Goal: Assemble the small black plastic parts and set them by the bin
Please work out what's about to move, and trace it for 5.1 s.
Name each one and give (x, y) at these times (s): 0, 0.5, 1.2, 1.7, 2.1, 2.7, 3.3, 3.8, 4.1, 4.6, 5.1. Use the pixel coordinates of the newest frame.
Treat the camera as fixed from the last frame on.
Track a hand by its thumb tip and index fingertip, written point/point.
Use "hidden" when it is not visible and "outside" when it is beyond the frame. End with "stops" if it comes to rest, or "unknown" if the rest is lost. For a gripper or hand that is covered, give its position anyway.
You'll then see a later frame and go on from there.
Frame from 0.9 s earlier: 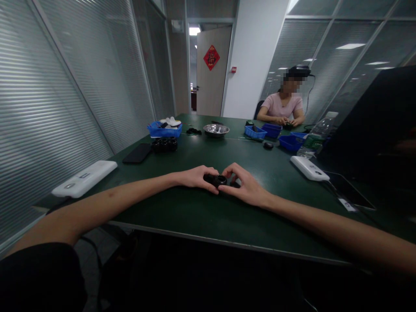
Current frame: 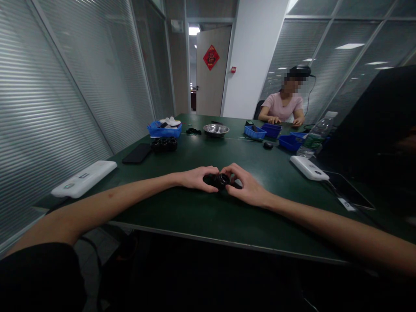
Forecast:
right hand: (226, 187)/(222, 178) (227, 187)/(218, 177) (224, 187)/(218, 171) (224, 187)/(219, 169) (226, 187)/(219, 169) (226, 184)/(220, 169) (225, 184)/(220, 167) (222, 187)/(219, 168) (224, 187)/(220, 168) (222, 188)/(220, 169) (222, 188)/(221, 179)

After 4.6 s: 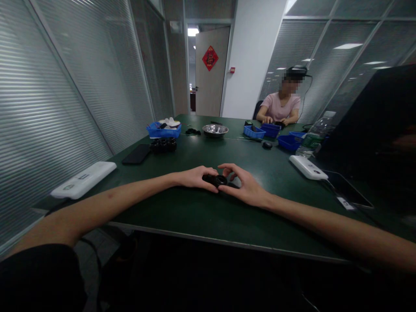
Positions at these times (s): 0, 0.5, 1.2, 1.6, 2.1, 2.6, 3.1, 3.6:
right hand: (221, 188)/(219, 169) (221, 188)/(220, 179) (221, 186)/(223, 178) (220, 187)/(223, 180) (221, 187)/(220, 180) (221, 189)/(218, 177) (221, 188)/(218, 178) (229, 187)/(217, 165)

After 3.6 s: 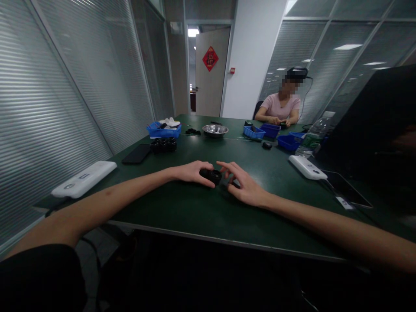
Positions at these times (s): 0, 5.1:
left hand: (213, 188)/(215, 179) (164, 157)/(164, 154)
right hand: (229, 186)/(216, 164) (225, 189)/(215, 185)

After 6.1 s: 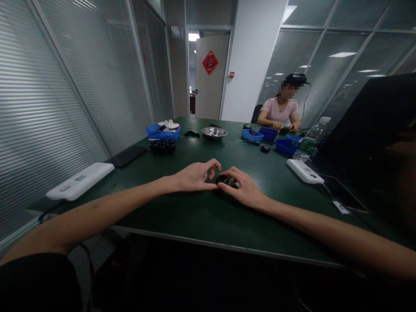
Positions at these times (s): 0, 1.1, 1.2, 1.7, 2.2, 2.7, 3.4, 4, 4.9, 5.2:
small black plastic part: (227, 182) (217, 180) stops
left hand: (220, 189)/(220, 173) (223, 189)/(219, 184) (224, 189)/(220, 184) (224, 189)/(221, 182) stops
right hand: (219, 185)/(219, 180) (225, 186)/(221, 177) (226, 184)/(222, 172) (226, 178)/(224, 173) (226, 178)/(225, 173) (226, 178)/(224, 174) (225, 181)/(222, 171) (226, 182)/(223, 175) stops

